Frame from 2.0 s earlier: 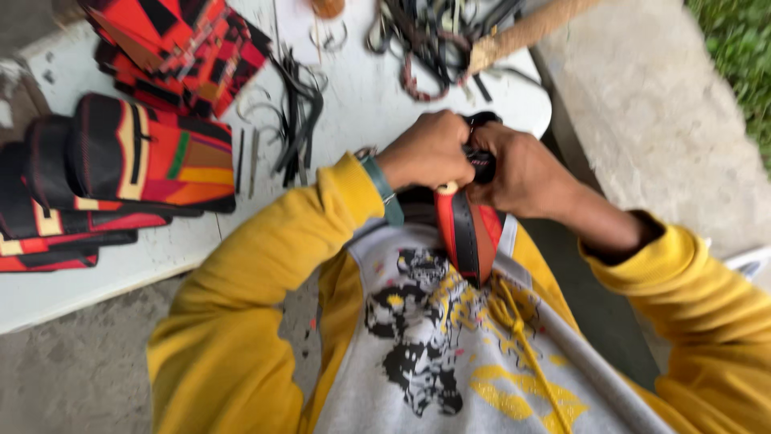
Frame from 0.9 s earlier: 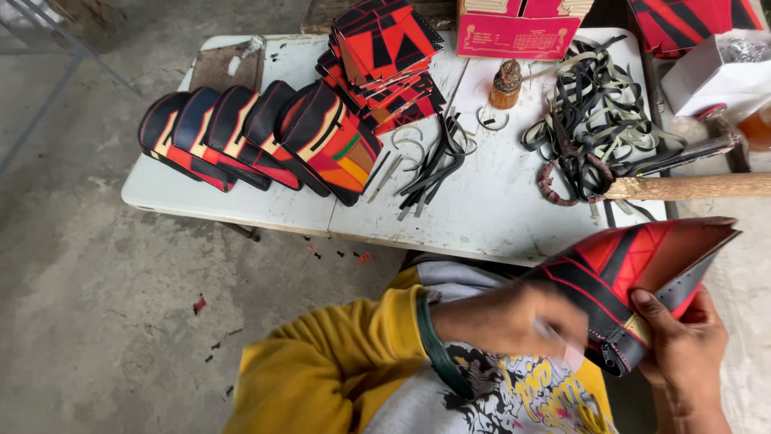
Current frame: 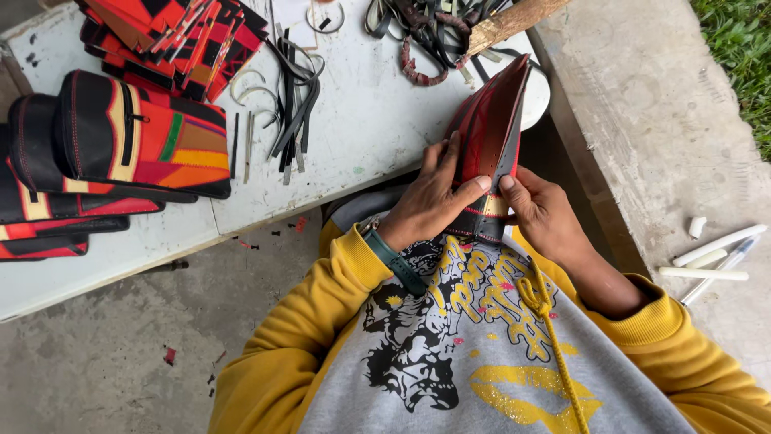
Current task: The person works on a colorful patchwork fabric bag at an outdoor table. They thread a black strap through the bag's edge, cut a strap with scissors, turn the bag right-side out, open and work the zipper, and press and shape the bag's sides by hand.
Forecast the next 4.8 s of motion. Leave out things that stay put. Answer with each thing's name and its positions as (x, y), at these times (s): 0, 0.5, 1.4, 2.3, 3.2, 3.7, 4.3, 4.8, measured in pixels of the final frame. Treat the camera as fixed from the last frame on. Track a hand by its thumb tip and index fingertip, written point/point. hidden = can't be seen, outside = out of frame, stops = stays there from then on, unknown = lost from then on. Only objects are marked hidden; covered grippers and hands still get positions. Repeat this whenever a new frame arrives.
red patchwork bag with open end: (490, 151) (479, 151) (487, 147) (471, 153) (460, 159) (462, 167) (465, 180) (424, 143)
left hand: (483, 181)/(449, 133) (479, 164)/(470, 151) (487, 149)/(478, 136) (482, 121)/(475, 87) (482, 88)/(484, 67) (485, 90)/(485, 81) (484, 106)/(486, 96) (414, 73)/(411, 51)
right hand: (506, 179)/(489, 171) (487, 175)/(486, 148) (492, 164)/(498, 163) (483, 138)/(496, 109) (501, 92)/(491, 94) (503, 95)/(500, 99) (498, 100)/(515, 109) (521, 170)/(504, 160)

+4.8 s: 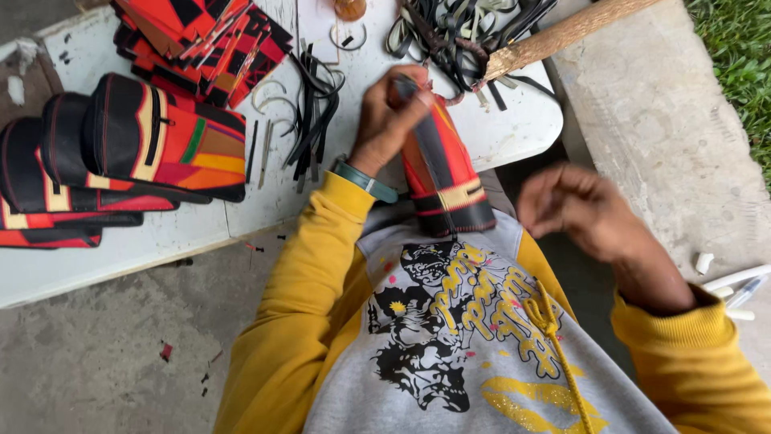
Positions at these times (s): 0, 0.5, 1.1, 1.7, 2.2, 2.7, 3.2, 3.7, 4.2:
red patchwork bag with open end: (438, 163) (523, 175) (530, 129) (511, 211) (517, 220) (529, 232) (522, 224) (427, 116) (254, 51)
left hand: (434, 95)/(432, 74) (405, 108)/(452, 63) (423, 136)/(490, 49) (406, 175)/(460, 143) (426, 177)/(453, 153) (426, 181)/(447, 154) (432, 149)/(453, 135) (335, 71)/(343, 73) (127, 28)/(149, 65)
right hand: (533, 195)/(517, 184) (522, 149)/(502, 129) (521, 111)/(506, 87) (499, 173)/(476, 149) (514, 179)/(489, 153) (514, 180)/(486, 153) (432, 180)/(391, 162) (534, 107)/(509, 88) (387, 124)/(390, 117)

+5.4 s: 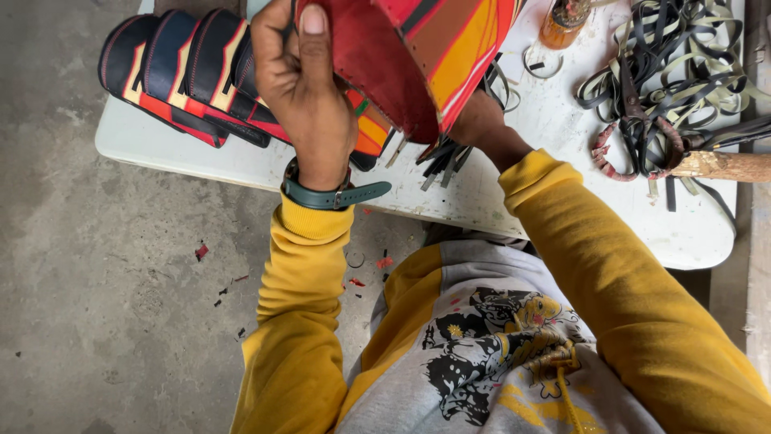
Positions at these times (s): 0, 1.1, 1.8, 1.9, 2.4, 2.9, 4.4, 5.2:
red patchwork bag with open end: (416, 54) (386, 36) (591, 181) (594, 175) (575, 168) outside outside outside
left hand: (311, 19)/(305, 6) (263, 36)/(256, 25) (523, 128)/(522, 119) (523, 134)/(523, 123) (512, 141)/(511, 128) outside (733, 238)/(756, 214) outside
right hand: (445, 113)/(440, 96) (478, 45)/(478, 41) outside outside outside outside (764, 247)/outside (758, 289)/(768, 276)

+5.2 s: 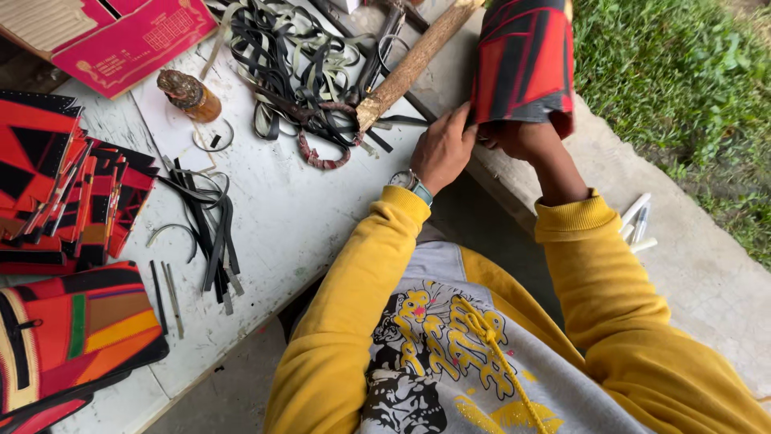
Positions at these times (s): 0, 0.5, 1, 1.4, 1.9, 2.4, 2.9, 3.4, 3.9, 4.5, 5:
red patchwork bag with open end: (524, 63) (512, 56) (505, 65) (501, 69) (492, 74) (491, 70) (496, 70) (484, 67) (482, 71) (487, 77) (508, 73)
left hand: (476, 124)/(468, 103) (483, 142)/(482, 141) (453, 158)/(464, 133) (451, 162)/(461, 129) (445, 161)/(458, 132) (445, 164)/(458, 131) (447, 154)/(457, 121) (447, 158)/(457, 122) (448, 159)/(458, 122) (450, 128)/(435, 93) (461, 109)/(452, 108)
right hand: (488, 131)/(485, 118) (471, 117)/(459, 114) (463, 118)/(463, 93) (466, 109)/(472, 72) (463, 101)/(469, 76) (458, 94)/(464, 78) (464, 103)/(468, 97) (448, 108)/(452, 109) (447, 109)/(446, 113) (449, 111)/(446, 108) (478, 85)/(477, 84)

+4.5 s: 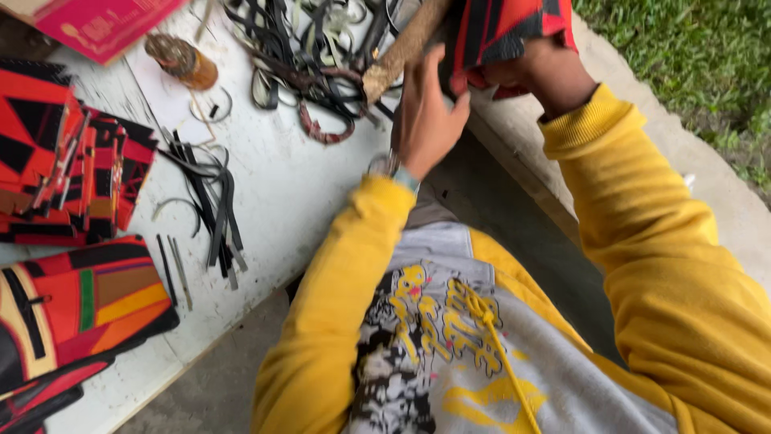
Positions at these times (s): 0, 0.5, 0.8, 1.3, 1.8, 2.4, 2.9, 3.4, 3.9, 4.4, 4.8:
red patchwork bag with open end: (512, 30) (536, 26) (513, 15) (524, 11) (538, 1) (535, 32) (526, 38) (526, 39) (524, 30) (519, 16) (523, 20)
left hand: (466, 94)/(450, 53) (479, 71)/(468, 70) (463, 66)/(452, 81) (486, 74)/(490, 74) (482, 76)/(488, 77) (483, 91)/(488, 90) (474, 93)/(481, 87) (474, 91)/(480, 84) (472, 87)/(477, 81) (467, 87)/(471, 81) (472, 95)/(476, 91)
right hand: (467, 72)/(464, 68) (501, 41)/(500, 40) (476, 6)/(472, 10) (485, 30)/(486, 22) (501, 34)/(499, 19) (480, 28)/(479, 22) outside outside outside (549, 77)/(554, 67) (555, 79)/(561, 69)

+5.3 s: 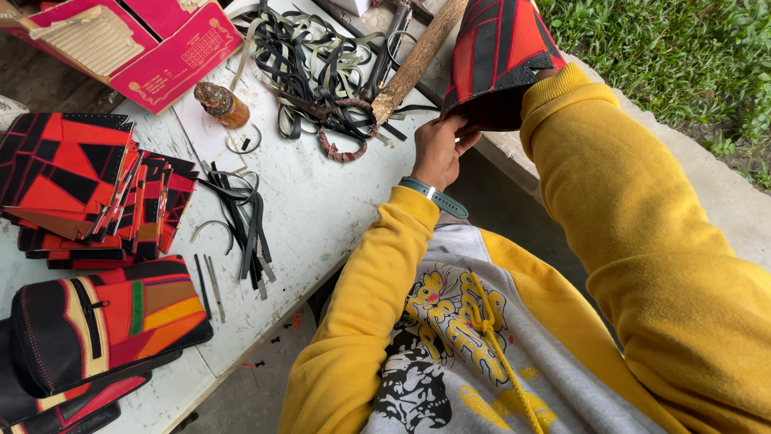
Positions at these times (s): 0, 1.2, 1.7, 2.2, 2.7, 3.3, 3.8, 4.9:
red patchwork bag with open end: (500, 58) (500, 51) (500, 55) (512, 69) (507, 69) (499, 32) (507, 54) (515, 61)
left hand: (463, 113)/(467, 108) (460, 110)/(464, 105) (469, 107)/(472, 100) (478, 132)/(474, 122) (483, 96)/(509, 43) (482, 99)/(488, 40) (518, 103)/(494, 42) (543, 93)/(519, 21)
right hand: (538, 102)/(543, 93) (535, 99)/(541, 89) (518, 92)/(522, 78) (465, 76)/(464, 59) (474, 119)/(475, 99) (468, 57)/(464, 38) (462, 67)/(458, 51) (502, 151)/(496, 111)

